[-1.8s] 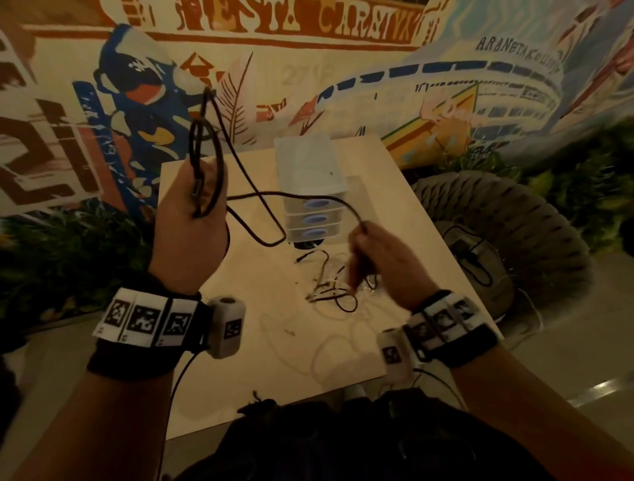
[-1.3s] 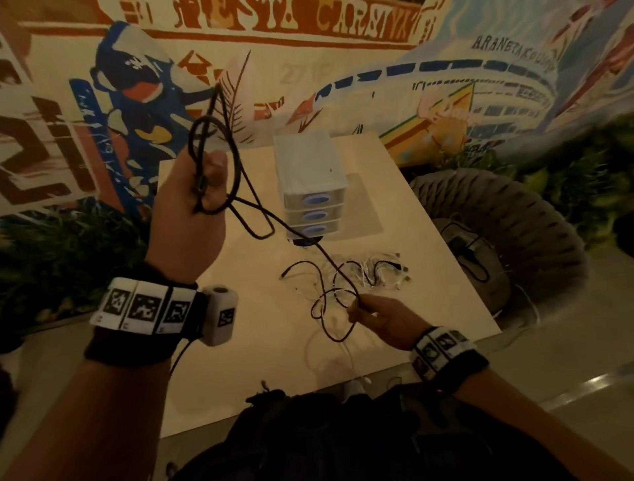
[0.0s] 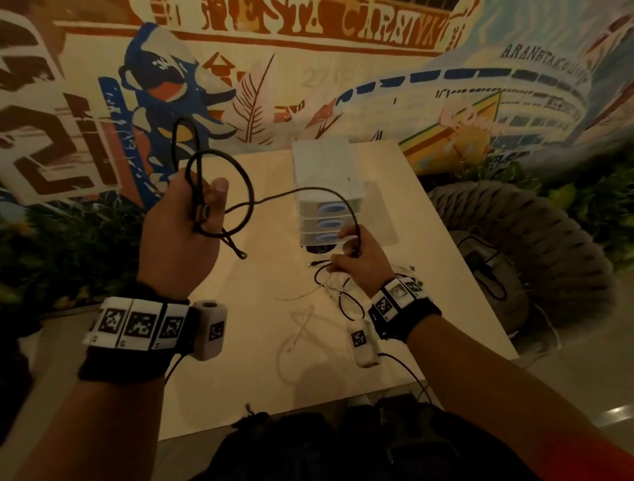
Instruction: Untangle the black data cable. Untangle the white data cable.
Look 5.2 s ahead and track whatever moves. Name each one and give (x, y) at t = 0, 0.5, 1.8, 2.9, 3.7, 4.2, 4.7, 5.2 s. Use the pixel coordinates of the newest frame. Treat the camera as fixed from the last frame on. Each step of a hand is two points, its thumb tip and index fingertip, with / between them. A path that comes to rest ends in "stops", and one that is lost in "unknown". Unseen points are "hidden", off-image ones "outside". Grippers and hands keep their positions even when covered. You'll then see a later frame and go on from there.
black cable with orange plug: (244, 203) (235, 209) (350, 304) (373, 288) (351, 314) (357, 308) (361, 309) (367, 346)
black cable with green plug: (339, 288) (339, 288) (339, 288) (339, 288) (339, 288) (399, 242) (417, 233) (426, 245)
left hand: (220, 182)/(209, 201) (213, 189)/(213, 195) (368, 252)/(366, 276) (363, 233)/(377, 253) (358, 223)/(367, 249) (362, 236)/(369, 259) (369, 239)/(380, 247) (391, 259)/(387, 278)
right hand: (334, 260)/(337, 240) (335, 237)/(335, 261) (357, 308)/(345, 270) (346, 294)/(335, 307) (413, 276)/(411, 276) (400, 274)/(401, 273) (398, 266)/(402, 263) (397, 274)/(399, 277)

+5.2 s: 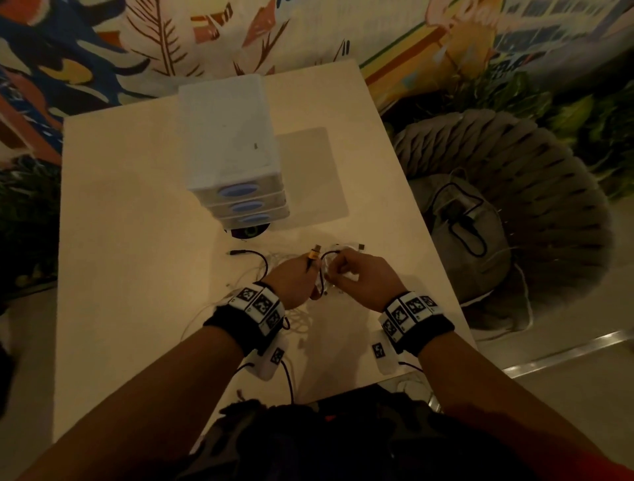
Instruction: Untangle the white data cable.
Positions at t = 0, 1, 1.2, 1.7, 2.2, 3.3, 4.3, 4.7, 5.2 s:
black cable with orange plug: (286, 371) (273, 372) (276, 375) (277, 372) (278, 366) (269, 355) (260, 361) (260, 361) (257, 372)
black cable with green plug: (321, 283) (285, 278) (290, 284) (296, 290) (296, 279) (256, 288) (241, 279) (224, 284) (226, 311)
left hand: (321, 254)/(321, 275) (275, 250)/(286, 262) (280, 257)/(295, 260) (298, 275)/(291, 260) (306, 267)/(299, 264) (298, 259)/(290, 261) (232, 231)/(238, 228) (256, 232)/(258, 237) (244, 266)/(255, 272)
right hand: (330, 271)/(335, 274) (358, 244)/(349, 242) (362, 255)/(361, 261) (366, 260)/(354, 273) (366, 259)/(362, 277) (311, 259)/(309, 277) (336, 241)/(331, 239) (270, 240)/(269, 231) (258, 204)/(266, 218)

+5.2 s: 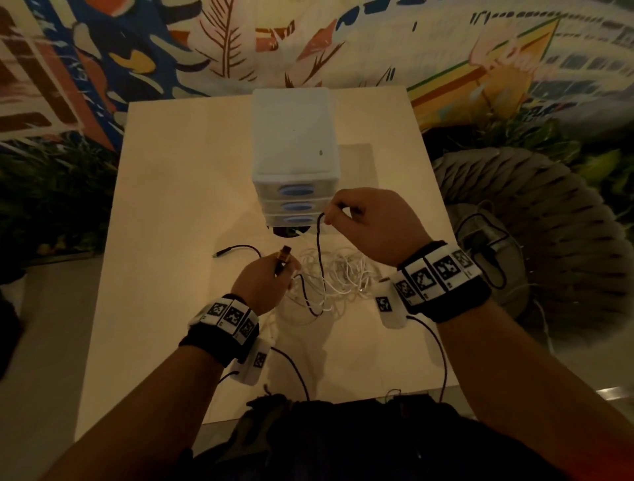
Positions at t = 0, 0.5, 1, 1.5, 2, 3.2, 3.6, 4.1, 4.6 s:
black cable with orange plug: (291, 365) (294, 373) (297, 366) (292, 361) (287, 360) (272, 343) (271, 347) (268, 341) (277, 372)
black cable with green plug: (319, 293) (323, 280) (307, 260) (304, 260) (304, 259) (294, 254) (262, 247) (289, 249) (262, 201)
left hand: (290, 261)/(299, 269) (309, 282)/(298, 295) (307, 264)/(305, 266) (300, 259)/(302, 257) (311, 288)/(305, 275) (287, 235)/(288, 236) (303, 254)/(304, 255) (271, 229)/(276, 241) (280, 263)/(287, 259)
right hand: (330, 204)/(332, 218) (386, 235)/(378, 242) (362, 234)/(359, 235) (298, 281)/(300, 282) (320, 244)/(314, 253) (305, 274)/(305, 276) (300, 277)/(303, 281) (313, 262)/(312, 263) (340, 230)/(331, 235)

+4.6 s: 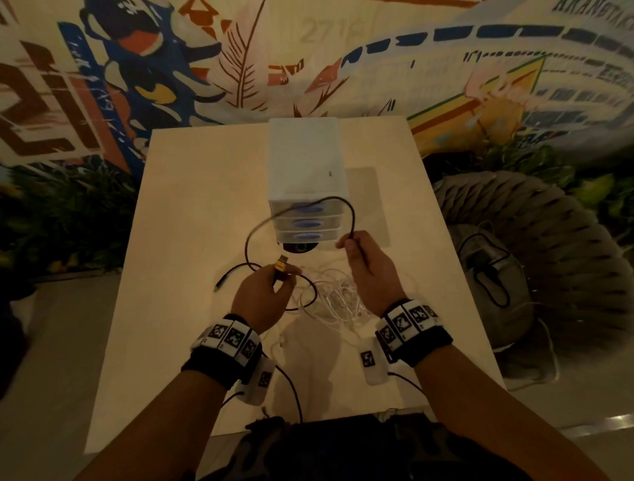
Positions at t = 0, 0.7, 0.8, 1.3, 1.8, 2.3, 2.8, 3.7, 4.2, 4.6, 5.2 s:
black cable with orange plug: (288, 381) (280, 382) (278, 384) (268, 364) (258, 362) (249, 370) (234, 381) (235, 373) (262, 372) (246, 349) (216, 327)
black cable with green plug: (277, 216) (328, 217) (334, 226) (324, 242) (313, 258) (290, 258) (276, 227) (266, 245) (289, 271) (289, 249) (244, 201)
left hand: (292, 275)/(298, 271) (284, 310)/(283, 294) (284, 311)/(279, 293) (275, 275)/(274, 274) (265, 264)/(267, 248) (261, 271)/(264, 251) (229, 260)/(228, 237) (208, 221)/(209, 231) (302, 276)/(316, 256) (269, 233)/(270, 231) (202, 195)/(204, 196)
right hand: (349, 243)/(341, 248) (488, 247)/(477, 253) (479, 258)/(469, 259) (431, 271)/(419, 270) (364, 291)/(379, 302) (277, 273)/(281, 269) (294, 267)/(301, 270) (314, 271)/(316, 274) (305, 272)/(309, 277) (324, 271)/(327, 276) (326, 236)/(326, 249)

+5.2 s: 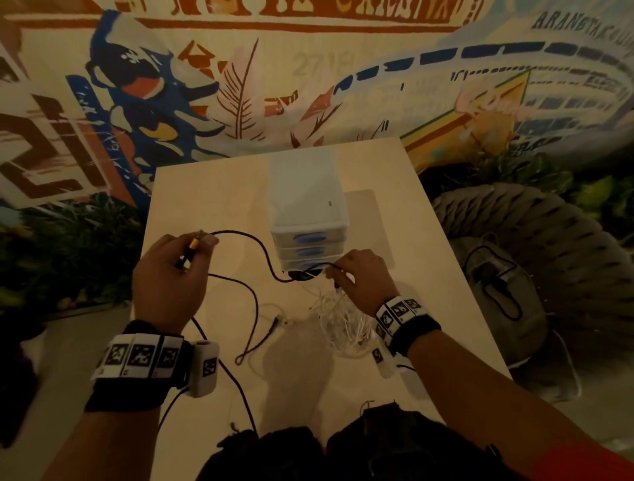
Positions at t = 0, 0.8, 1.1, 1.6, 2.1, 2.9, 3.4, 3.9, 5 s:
black cable with orange plug: (226, 369) (233, 380) (246, 398) (215, 422) (207, 469) (180, 451) (205, 456) outside (345, 385)
black cable with green plug: (248, 238) (318, 285) (274, 371) (280, 434) (263, 423) (289, 348) (293, 399) outside (355, 385)
left hand: (207, 238)/(209, 237) (260, 275)/(268, 257) (245, 279)/(265, 260) (132, 277)/(171, 287) (252, 345)/(241, 360) (139, 300)/(129, 340) (150, 283)/(185, 305) (285, 335)/(316, 374) (342, 283)/(298, 315)
right hand: (330, 266)/(331, 278) (398, 210)/(393, 204) (273, 289)/(273, 303) (260, 334)/(274, 356) (255, 358)/(272, 350) (398, 402)/(418, 401) outside/(435, 473) (379, 427)/(376, 386) (363, 414)/(369, 402)

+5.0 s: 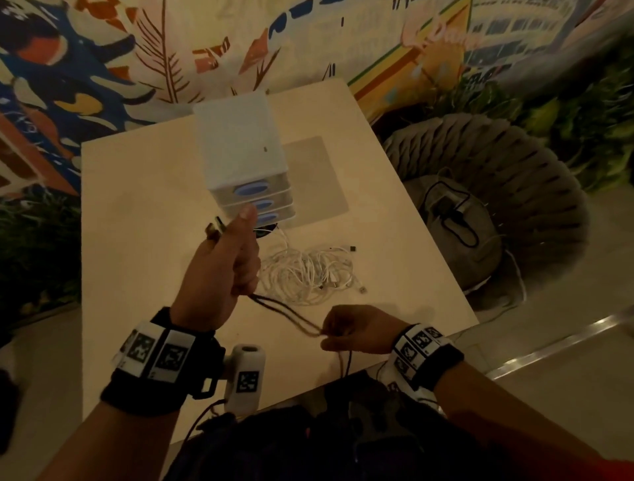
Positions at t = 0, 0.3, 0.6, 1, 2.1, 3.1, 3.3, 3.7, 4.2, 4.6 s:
black cable with orange plug: (292, 319) (276, 322) (302, 329) (302, 333) (277, 350) (318, 261) (319, 256) (316, 260) (302, 326) (299, 334)
black cable with green plug: (302, 317) (310, 330) (313, 331) (313, 339) (290, 348) (323, 260) (320, 259) (318, 262) (304, 326) (300, 334)
tangled white cable: (307, 274) (307, 274) (307, 274) (307, 274) (302, 263) (297, 252) (297, 250) (296, 254) (306, 252) (309, 257)
left hand: (256, 211)/(225, 255) (293, 229)/(281, 266) (298, 248)/(305, 254) (292, 235)/(298, 268) (253, 257)/(268, 279) (323, 257)/(321, 247) (322, 254)/(316, 236) (320, 259)/(318, 255) (309, 248)/(311, 249) (289, 250)/(292, 244)
right hand: (322, 346)/(328, 336) (310, 252)/(300, 204) (274, 225)/(253, 222) (286, 221)/(263, 207) (337, 200)/(335, 197) (368, 188)/(368, 182) (369, 198)/(370, 194) (367, 223)/(368, 220) (344, 245)/(334, 224) (337, 236)/(338, 248)

